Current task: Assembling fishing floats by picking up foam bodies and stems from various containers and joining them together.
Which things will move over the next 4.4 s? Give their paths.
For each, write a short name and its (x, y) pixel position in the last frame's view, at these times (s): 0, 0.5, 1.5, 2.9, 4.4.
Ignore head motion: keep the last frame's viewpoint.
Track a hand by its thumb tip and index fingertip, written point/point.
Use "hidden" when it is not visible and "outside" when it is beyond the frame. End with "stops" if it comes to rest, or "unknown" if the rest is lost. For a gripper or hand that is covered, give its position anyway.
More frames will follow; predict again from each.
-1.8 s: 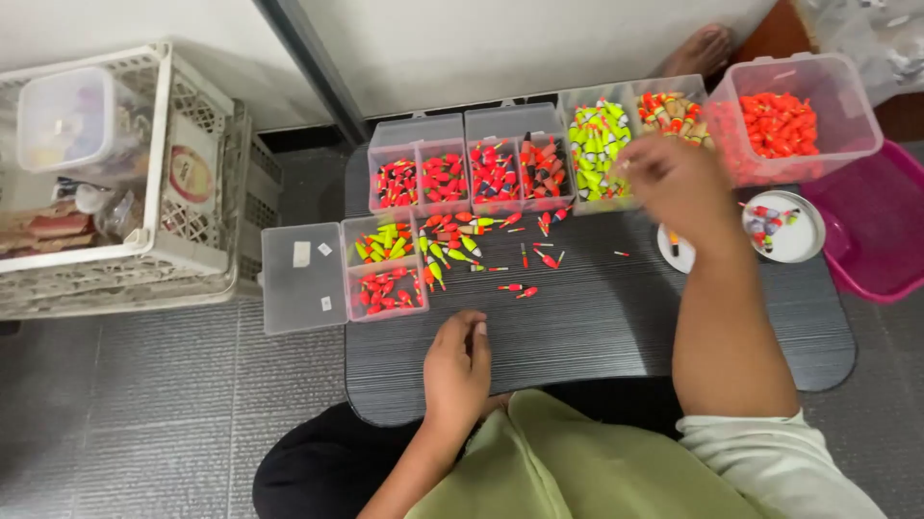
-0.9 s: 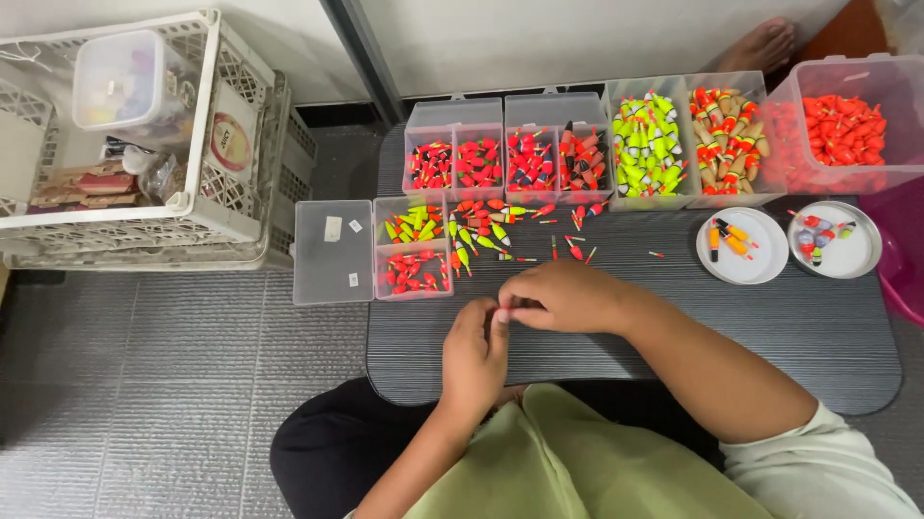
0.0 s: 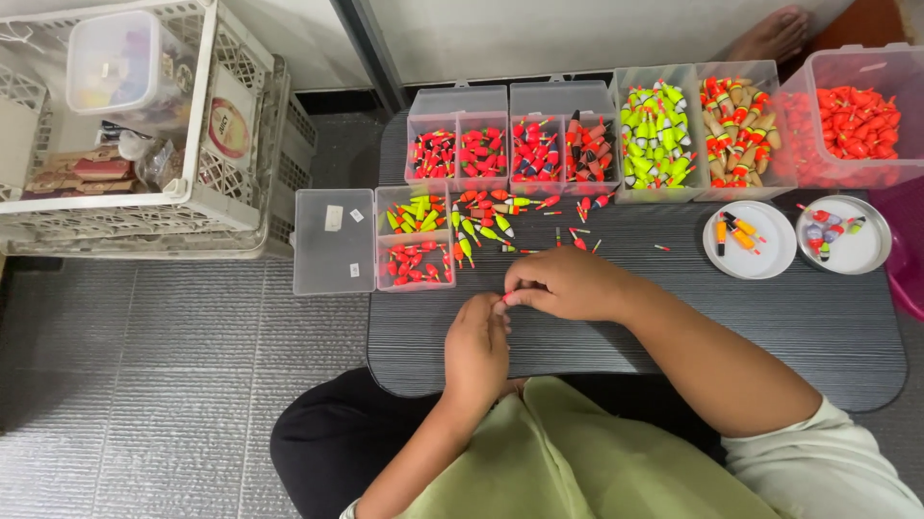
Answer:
left hand: (496, 307)/(503, 307) (504, 311)/(507, 314) (486, 199)/(476, 184) (521, 306)/(521, 305) (518, 302)/(521, 302)
right hand: (511, 299)/(512, 297) (510, 297)/(526, 301) (511, 254)/(520, 247) (532, 300)/(529, 291) (532, 301)/(523, 286)

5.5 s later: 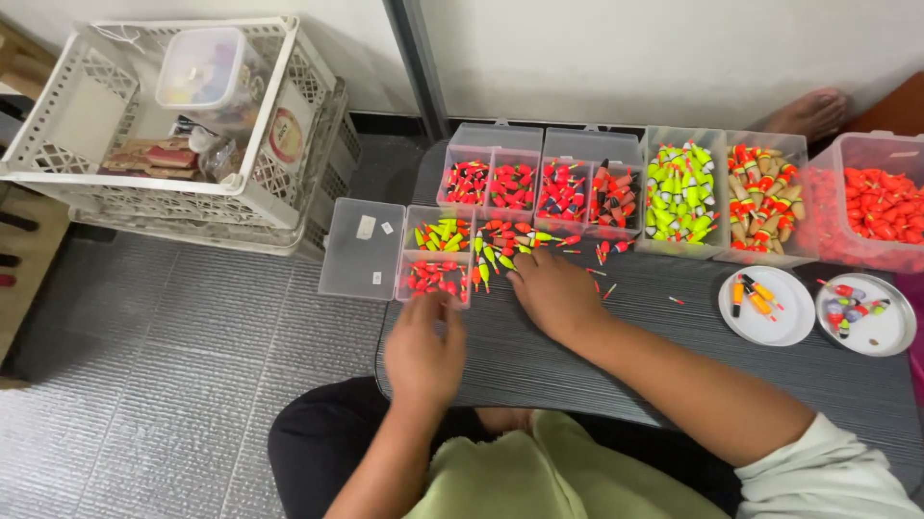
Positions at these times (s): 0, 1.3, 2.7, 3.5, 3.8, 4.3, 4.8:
neon yellow float: (484, 272) (559, 323) hidden hidden hidden hidden hidden
red foam float: (596, 287) (596, 287) (596, 287) (605, 270) (609, 270) (608, 267) (609, 276)
left hand: (454, 305)/(450, 304) (557, 327)/(553, 325) (567, 292)/(593, 272) (591, 274)/(587, 267) (593, 273)/(586, 268) (591, 266)/(589, 265) (594, 283)/(593, 274)
right hand: (513, 278)/(524, 270) (577, 323)/(567, 326) (715, 201)/(724, 201) (608, 277)/(603, 259) (605, 281)/(605, 256) (609, 278)/(615, 264) (607, 283)/(610, 272)

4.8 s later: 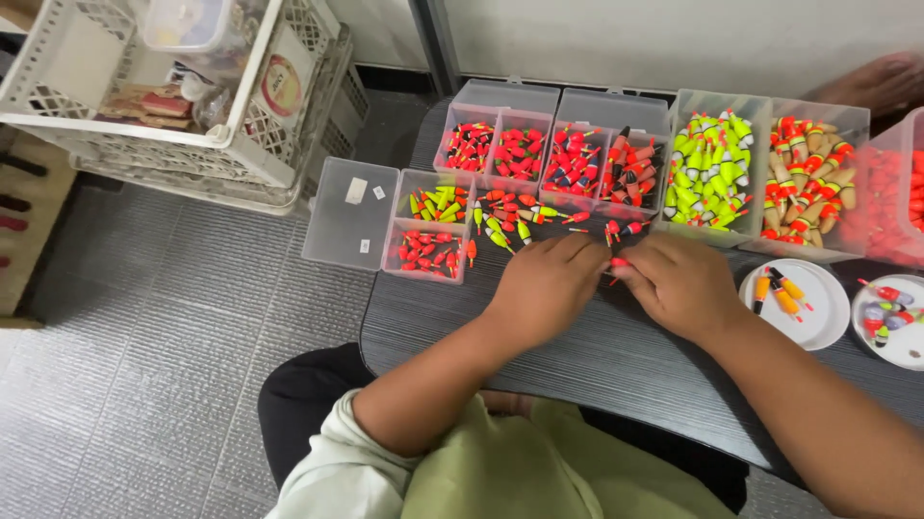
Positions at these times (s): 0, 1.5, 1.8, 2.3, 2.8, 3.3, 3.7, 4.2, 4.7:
yellow float with white end: (494, 225) hidden hidden (566, 286) (575, 294) stops
left hand: (601, 269)/(600, 258) (592, 278)/(582, 261) (578, 254)/(580, 264) (572, 258)/(583, 255) (576, 265)/(586, 251) (574, 286)/(581, 268) (568, 270)/(571, 256) stops
right hand: (616, 270)/(620, 257) (602, 278)/(599, 262) (594, 280)/(594, 267) (603, 282)/(609, 298) (583, 297)/(592, 309) (595, 315)/(598, 310) (593, 303)/(598, 309) (592, 310)/(592, 302) (591, 306)/(605, 318)

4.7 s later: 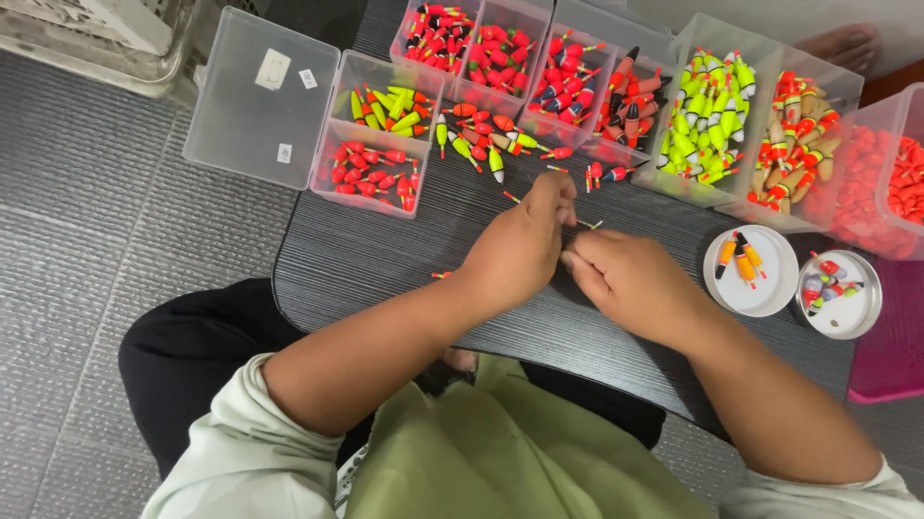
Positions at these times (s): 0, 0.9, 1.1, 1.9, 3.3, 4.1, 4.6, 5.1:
yellow float with white end: (561, 245) (568, 231) (572, 228) (592, 213) hidden hidden hidden hidden
yellow float with white end: (497, 163) (497, 163) (497, 163) (497, 163) (541, 156) (593, 214) (597, 214) (603, 210)
left hand: (554, 213)/(567, 194) (553, 224)/(561, 205) (554, 234)/(574, 227) (592, 214)/(586, 202) (531, 174)/(516, 156) (596, 219)/(594, 203) (591, 218)/(601, 203) (598, 213)/(603, 196)
right hand: (572, 257)/(582, 271) (600, 242)/(591, 234) (591, 253)/(579, 237) (608, 221)/(602, 228) (644, 187)/(651, 161) (611, 222)/(607, 224) (618, 217)/(605, 223) (620, 213)/(605, 212)

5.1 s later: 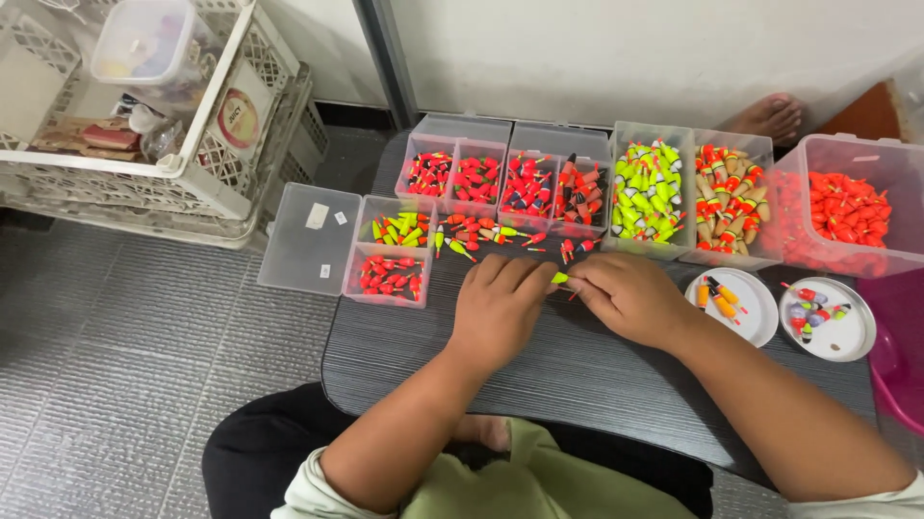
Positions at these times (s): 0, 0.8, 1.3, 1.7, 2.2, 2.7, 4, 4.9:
red foam float: (536, 239) (536, 239) (544, 256) (552, 271) (560, 276) (563, 276) hidden hidden
red foam float: (567, 247) (567, 247) (567, 247) (567, 247) (567, 247) (567, 247) hidden (542, 305)
left hand: (550, 281)/(551, 268) (526, 273)/(533, 247) (529, 283)/(541, 272) (538, 279)/(535, 273) (544, 287)/(540, 283) (543, 287)/(540, 283) (410, 282)/(412, 266) (534, 310)/(529, 306)
right hand: (573, 278)/(565, 280) (637, 212)/(655, 213) (570, 275)/(548, 250) (558, 277)/(552, 263) (562, 277)/(560, 270) (560, 281)/(560, 265) (590, 262)/(577, 243) (554, 311)/(546, 297)

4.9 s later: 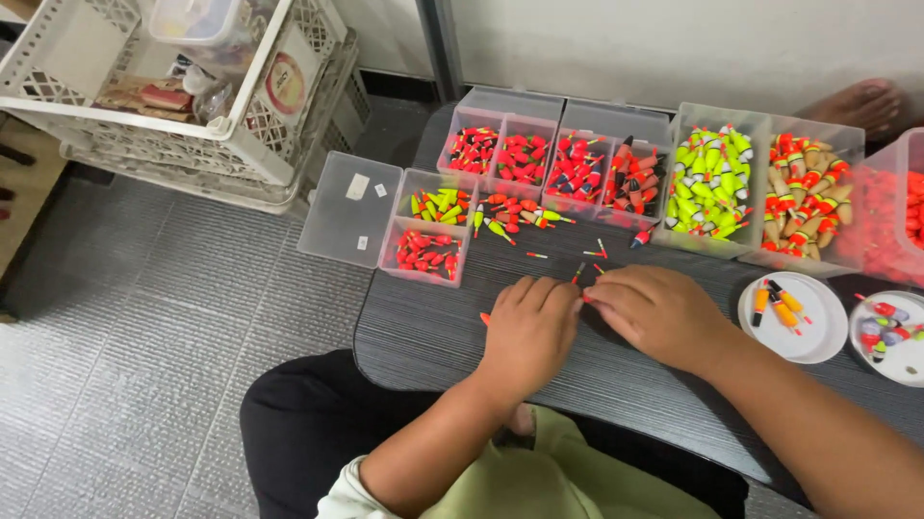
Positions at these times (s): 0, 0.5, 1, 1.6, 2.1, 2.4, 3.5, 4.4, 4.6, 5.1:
orange foam float: (485, 317) (485, 317) (485, 317) (485, 317) (485, 317) (485, 317) (577, 314) (612, 261) (611, 257) hidden
red foam float: (586, 297) (588, 298) (593, 301) (594, 300) (469, 261) hidden hidden hidden hidden hidden
left hand: (580, 302)/(574, 297) (577, 298)/(569, 300) (580, 306)/(573, 306) (582, 305)/(575, 304) (454, 273)/(457, 260) (488, 333)/(478, 303) (574, 315)/(574, 312) (607, 266)/(602, 255) (594, 261)/(595, 245) (521, 256)/(537, 213)
right hand: (599, 304)/(592, 289) (595, 306)/(590, 287) (594, 307)/(593, 290) (591, 312)/(588, 285) (592, 311)/(590, 285) (591, 311)/(588, 286) (588, 319)/(590, 314) (623, 274)/(618, 267) (626, 272)/(624, 258) outside

